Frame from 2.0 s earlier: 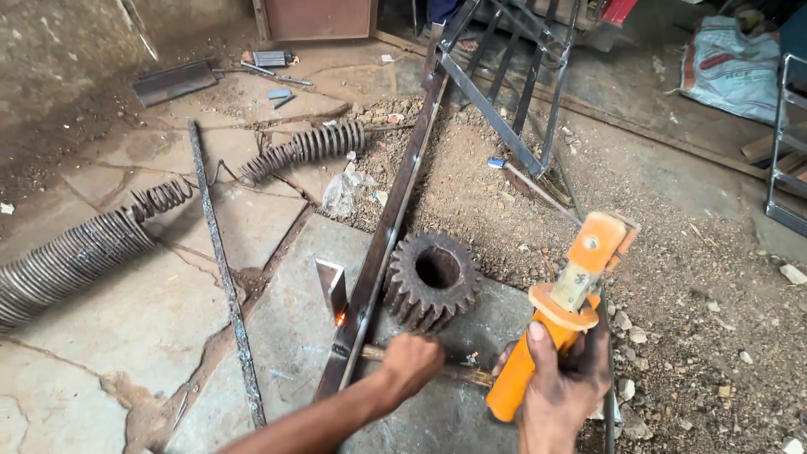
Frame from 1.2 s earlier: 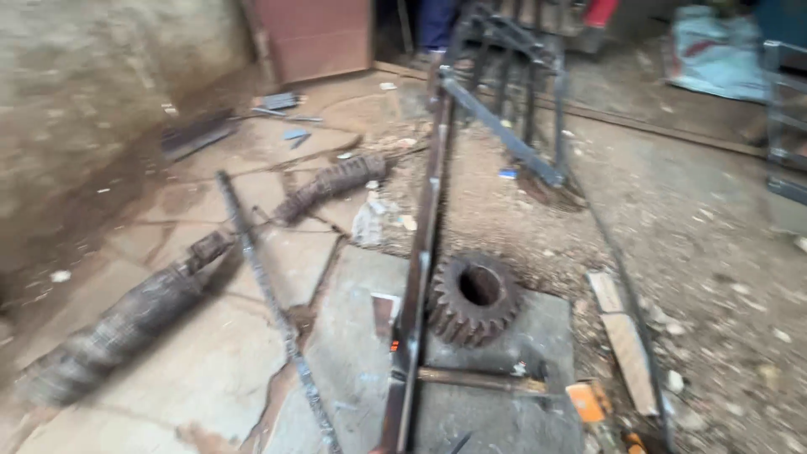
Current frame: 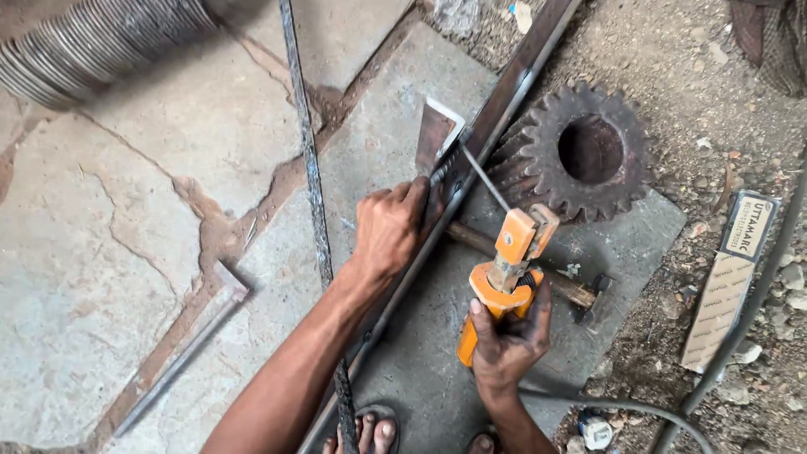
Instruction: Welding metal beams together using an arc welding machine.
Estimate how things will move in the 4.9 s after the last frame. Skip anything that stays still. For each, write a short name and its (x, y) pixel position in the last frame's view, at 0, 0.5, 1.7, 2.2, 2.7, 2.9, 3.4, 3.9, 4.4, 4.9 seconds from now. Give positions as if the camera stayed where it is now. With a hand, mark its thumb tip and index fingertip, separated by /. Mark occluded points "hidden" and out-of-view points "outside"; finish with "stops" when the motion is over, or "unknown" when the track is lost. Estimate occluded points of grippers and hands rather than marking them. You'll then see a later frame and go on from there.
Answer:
orange electrode holder with welding rod: (502, 288) (495, 282) (510, 294) (507, 296) (483, 285) (478, 281) (478, 281) (476, 277) (455, 276) (457, 274)
left hand: (438, 200)/(423, 192) (439, 203)/(422, 185) (419, 216)/(419, 192) (414, 217)/(419, 192) (424, 212)/(423, 191) (429, 221)/(411, 216) (410, 218)/(414, 192) (412, 208)/(415, 183) (422, 188)/(404, 192) (386, 218)/(366, 222)
right hand: (477, 303)/(534, 270) (475, 298)/(533, 266) (487, 308)/(524, 271) (491, 314)/(514, 281) (464, 305)/(521, 274) (451, 304)/(525, 274) (446, 299)/(530, 279) (446, 304)/(528, 272) (438, 308)/(522, 267) (435, 306)/(519, 263)

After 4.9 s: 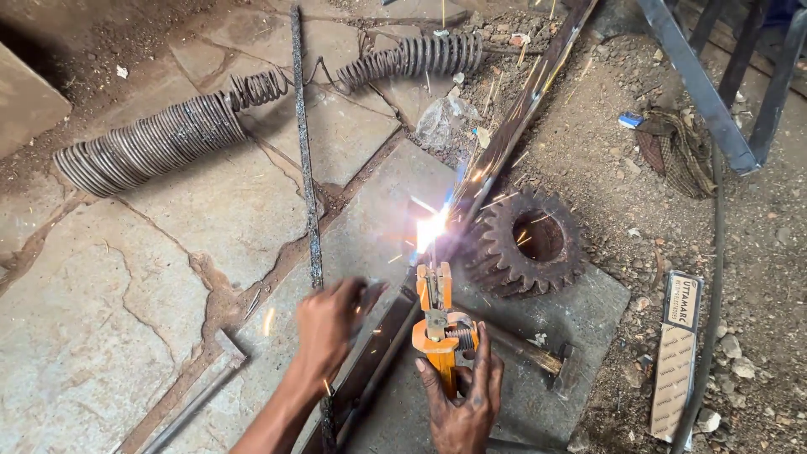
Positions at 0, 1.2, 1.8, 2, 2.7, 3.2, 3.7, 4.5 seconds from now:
orange electrode holder with welding rod: (438, 334) (440, 335) (439, 337) (437, 337) (428, 369) (424, 354) stops
left hand: (381, 290)/(365, 294) (304, 340)/(302, 345) (305, 337)/(302, 348) (299, 337)/(295, 346) (412, 365)/(395, 358) (420, 385)/(404, 375) (417, 380)/(402, 372) (429, 386)/(418, 370)
right hand: (420, 362)/(485, 325) (421, 366)/(486, 329) (420, 364)/(485, 328) (421, 367)/(483, 330) (444, 367)/(407, 362) (443, 344)/(402, 342) (442, 345)/(396, 344) (438, 348)/(385, 341)

